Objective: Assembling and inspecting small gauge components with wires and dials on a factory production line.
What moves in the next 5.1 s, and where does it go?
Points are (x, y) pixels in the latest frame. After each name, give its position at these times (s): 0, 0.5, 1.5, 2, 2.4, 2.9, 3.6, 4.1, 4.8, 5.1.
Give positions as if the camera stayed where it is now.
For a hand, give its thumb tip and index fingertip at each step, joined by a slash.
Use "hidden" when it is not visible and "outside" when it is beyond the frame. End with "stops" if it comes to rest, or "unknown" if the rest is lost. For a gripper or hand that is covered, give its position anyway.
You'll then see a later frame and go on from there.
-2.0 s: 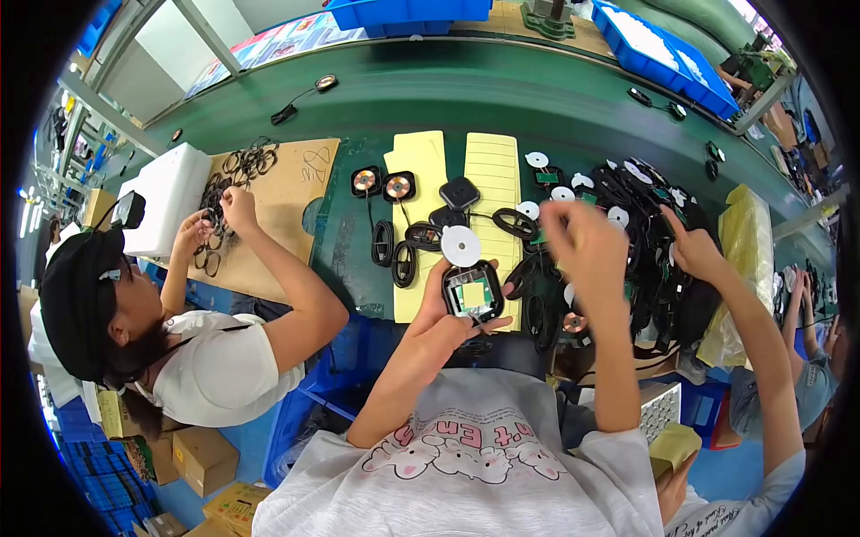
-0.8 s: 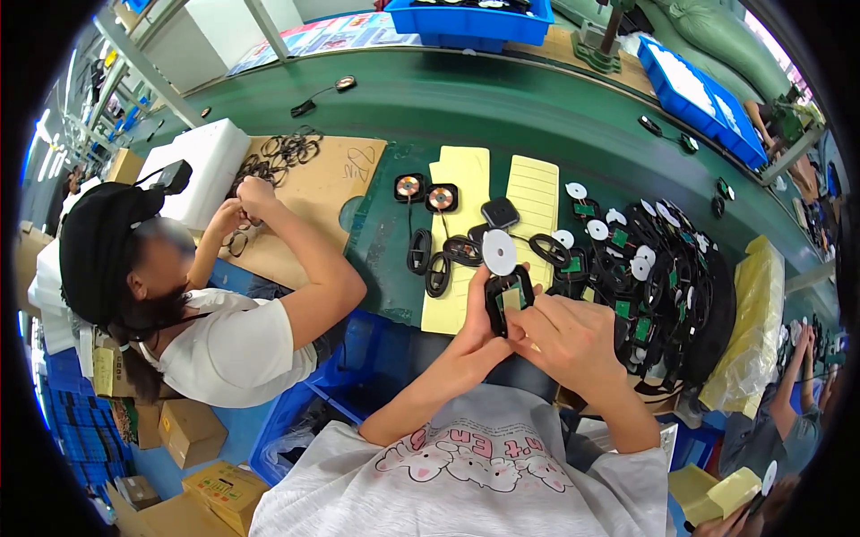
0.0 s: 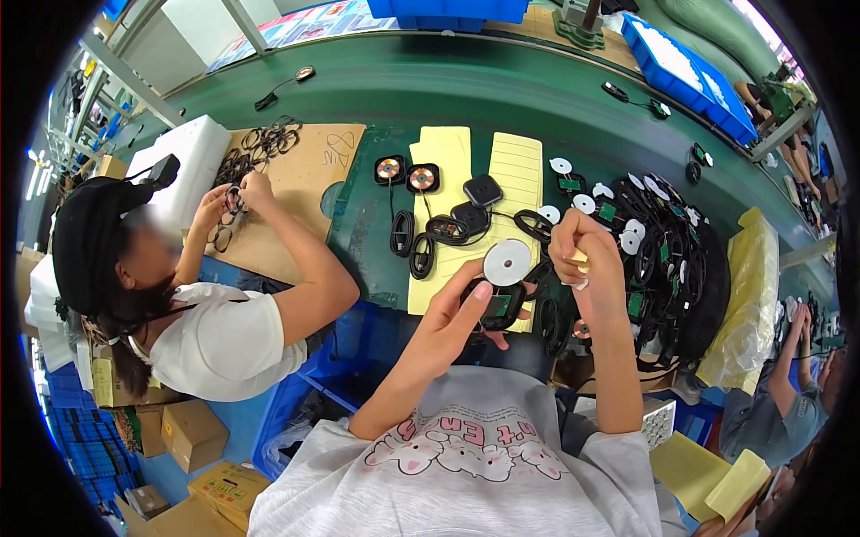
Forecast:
black wired charger with copper coil: (496, 301) (487, 296) (484, 292) (495, 309) (495, 326) (450, 305) (425, 303) (410, 287) (374, 287) (365, 270)
black wired charger with white disc: (700, 154) (700, 154) (700, 154) (700, 154) (700, 154) (700, 154) (700, 154) (700, 154) (563, 85) (512, 71)
black wired charger with white disc: (658, 109) (658, 109) (658, 109) (658, 109) (658, 109) (658, 109) (658, 109) (658, 109) (658, 109) outside
small yellow-backed adhesive pad: (578, 258) (562, 260) (530, 265) (540, 304) (565, 357) hidden hidden hidden hidden hidden
left hand: (488, 289)/(502, 253) (487, 273)/(503, 266) (486, 272)/(493, 271) (486, 262)/(519, 277) (476, 280)/(512, 298) (426, 263)/(464, 269) (391, 271)/(424, 267) (379, 255)/(413, 252) (333, 274)/(371, 261) (326, 257)/(361, 244)
right hand: (569, 240)/(574, 247) (515, 249)/(513, 241) (520, 241)/(518, 236) (530, 288)/(532, 285) (549, 342)/(561, 335) (652, 402)/(649, 394) (601, 388)/(594, 388) (606, 355)/(600, 359) (543, 90)/(544, 90) (491, 63)/(491, 55)

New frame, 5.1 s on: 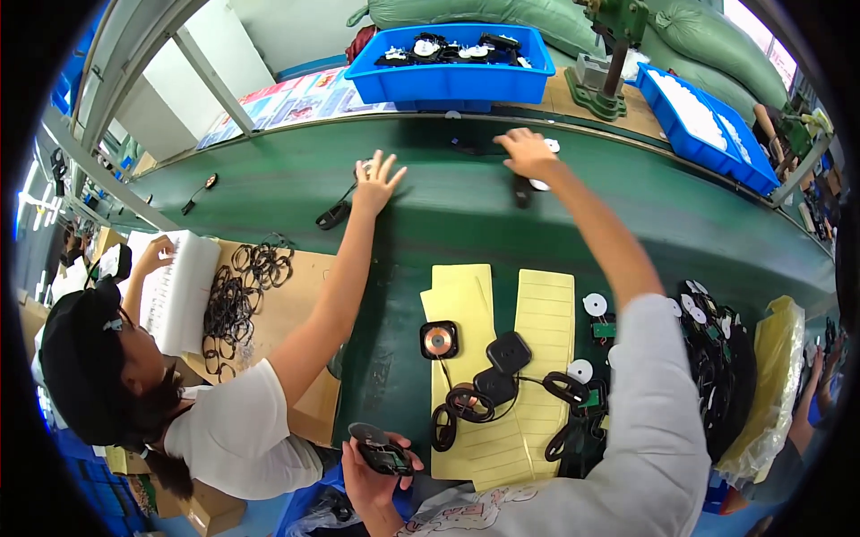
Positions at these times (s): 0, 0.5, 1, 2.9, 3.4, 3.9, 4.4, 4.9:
black wired charger with copper coil: (384, 455) (376, 486) (397, 508) (525, 509) (519, 516) (520, 526) (524, 520) (524, 505)
black wired charger with white disc: (535, 175) (690, 274) (733, 417) stops
black wired charger with white disc: (535, 145) (703, 246) (742, 369) hidden hidden hidden hidden hidden
left hand: (341, 441)/(377, 429) (331, 466)/(368, 457) (350, 483)/(386, 477) (516, 498)/(541, 459) (511, 506)/(533, 464) outside/(535, 491) (514, 517)/(539, 481) (520, 501)/(537, 464)
right hand: (505, 152)/(504, 142) (668, 217)/(657, 204) (729, 374)/(739, 336) unknown

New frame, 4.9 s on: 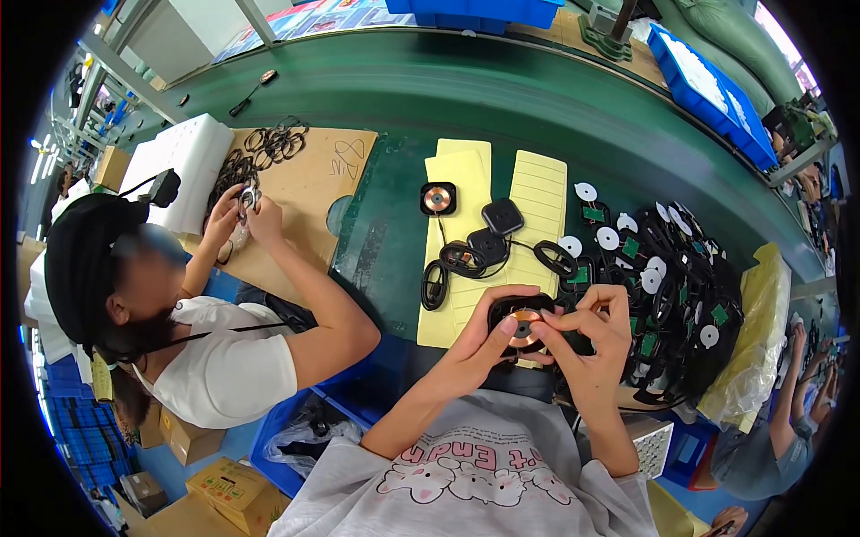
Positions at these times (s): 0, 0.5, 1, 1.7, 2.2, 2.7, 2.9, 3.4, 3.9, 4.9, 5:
black wired charger with copper coil: (521, 325) (515, 316) (505, 312) (473, 341) (492, 338) (467, 345) (435, 336) (296, 214) (338, 187) stops
black wired charger with copper coil: (503, 216) (503, 216) (503, 216) (503, 216) (503, 216) (503, 216) (503, 216) (502, 218) (501, 219) (496, 214) (487, 203)
black wired charger with copper coil: hidden hidden (525, 199) (525, 199) (525, 199) (529, 189) (502, 179) (387, 170) (367, 197) stops
black wired charger with copper coil: (486, 246) (486, 246) (486, 246) (486, 246) (486, 246) (486, 246) (486, 246) (486, 246) (486, 246) (371, 213) (371, 212)
left hand: (518, 317)/(533, 285) (512, 306)/(527, 279) (501, 306)/(511, 280) (474, 341)/(471, 302) (484, 352)/(491, 334) (453, 357)/(465, 350) (427, 349)/(436, 344) (299, 226)/(290, 214) (423, 214)/(399, 195) (373, 239)/(372, 233) (378, 244)/(377, 238)
right hand: (542, 328)/(551, 324) (533, 320)/(540, 309) (524, 310)/(541, 296) (485, 360)/(485, 347) (507, 356)/(511, 365) (522, 187)/(535, 190) (506, 167)/(509, 180) (383, 169)/(388, 175) (506, 266)/(496, 218) (516, 235)/(522, 217) (501, 221)/(507, 206)

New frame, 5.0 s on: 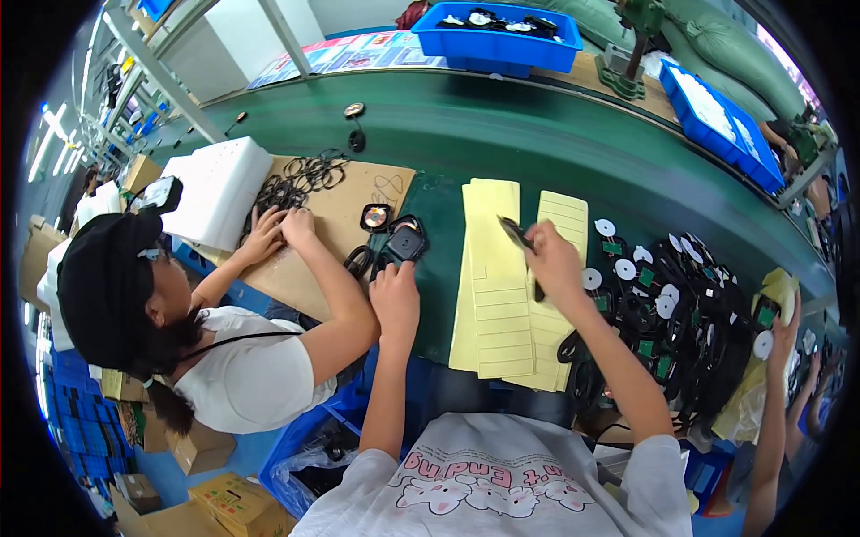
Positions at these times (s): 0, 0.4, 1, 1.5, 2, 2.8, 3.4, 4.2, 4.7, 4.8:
black wired charger with copper coil: (517, 236) (426, 233) (466, 337) (484, 379) (486, 343) (489, 342) (494, 357) (505, 354) (516, 366) (520, 366)
small yellow-backed adhesive pad: hidden hidden hidden (481, 279) (481, 279) (489, 255) (500, 360) (548, 357) (578, 354) (627, 345)
left hand: (411, 273)/(410, 268) (407, 280)/(402, 266) (428, 299)/(482, 290) (457, 338)/(506, 337) (469, 306)/(510, 314) (460, 303)/(498, 306) (457, 311)/(517, 320) (480, 324)/(519, 329) (499, 326)/(539, 331) (505, 326)/(547, 334)
right hand: (529, 254)/(534, 240) (441, 248)/(442, 238) (488, 361)/(487, 340) (503, 341)/(500, 336) (523, 290)/(525, 278) (503, 261)/(505, 259) (520, 366)/(519, 357) (520, 370)/(521, 366) (576, 357)/(584, 353) (609, 342)/(618, 337)

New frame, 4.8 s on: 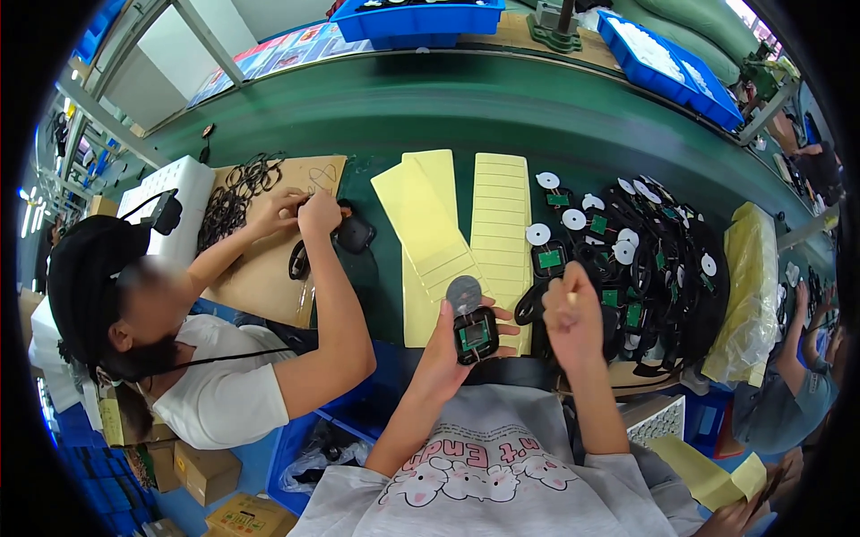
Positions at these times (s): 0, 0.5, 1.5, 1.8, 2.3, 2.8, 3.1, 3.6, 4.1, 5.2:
black wired charger with copper coil: (476, 334) (480, 334) (480, 331) (478, 325) (484, 323) (490, 323) (492, 323) (458, 321) (365, 238) (385, 242)
small yellow-backed adhesive pad: (571, 298) (563, 310) (545, 335) (547, 326) (555, 324) (557, 328) (559, 328) (530, 325) hidden (652, 315)
left hand: (445, 295)/(491, 297) (455, 303)/(487, 294) (469, 343)/(469, 295) (463, 334)/(467, 293) (472, 329)/(475, 291) (477, 329)/(484, 290) (479, 326)/(488, 290) (443, 314)/(442, 283) (372, 240)/(358, 219) (524, 238)/(511, 226)
right hand: (560, 297)/(568, 291) (516, 315)/(519, 309) (499, 336)/(504, 331) (500, 330)/(506, 329) (507, 330)/(517, 333) (510, 331)/(527, 338) (511, 330)/(530, 335) (503, 320)/(511, 323) (476, 251)/(477, 235) (609, 301)/(611, 296)

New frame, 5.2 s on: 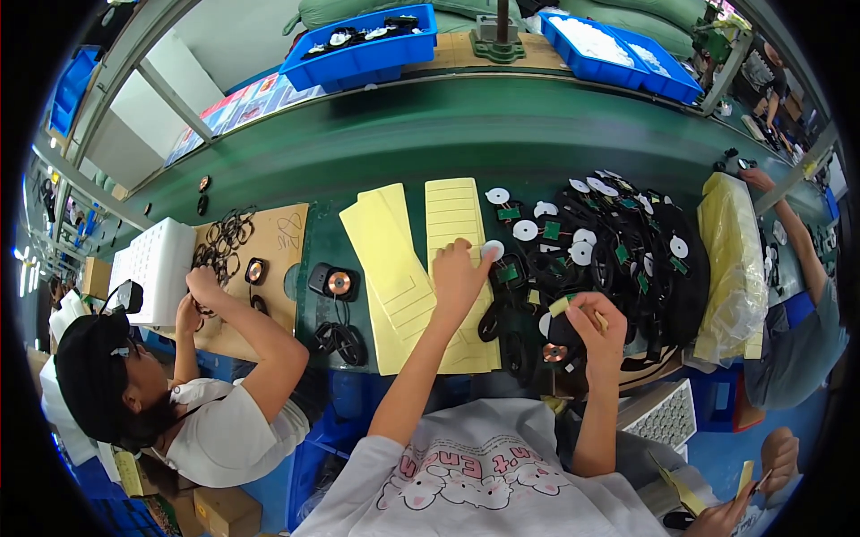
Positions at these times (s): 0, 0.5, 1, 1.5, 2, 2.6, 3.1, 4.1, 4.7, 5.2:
black wired charger with white disc: (508, 273) (503, 268) (498, 257) (491, 268) (501, 339) (486, 333) (486, 343) (488, 362) (490, 380) (493, 393)
small yellow-backed adhesive pad: (601, 320) (609, 326) (604, 332) (604, 325) (568, 325) hidden hidden hidden hidden hidden
small yellow-backed adhesive pad: (559, 306) (571, 309) (565, 314) (550, 315) (503, 340) (491, 328) (491, 334) (527, 306) hidden hidden
left hand: (482, 258)/(467, 249) (498, 250)/(470, 234) (502, 260)/(488, 258) (472, 241)/(484, 230) (466, 302)/(511, 280) (463, 313)/(482, 276) (466, 313)/(488, 277) (460, 310)/(510, 298) (460, 326)/(511, 324) (463, 336)/(517, 338)
right hand: (565, 309)/(566, 304) (579, 314)/(581, 309) (575, 319)/(576, 314) (568, 316)/(570, 310) (523, 348)/(526, 334) (510, 343)/(512, 343) (497, 354)/(507, 349) (530, 304)/(526, 294) (498, 318)/(494, 321) (528, 356)/(526, 358)

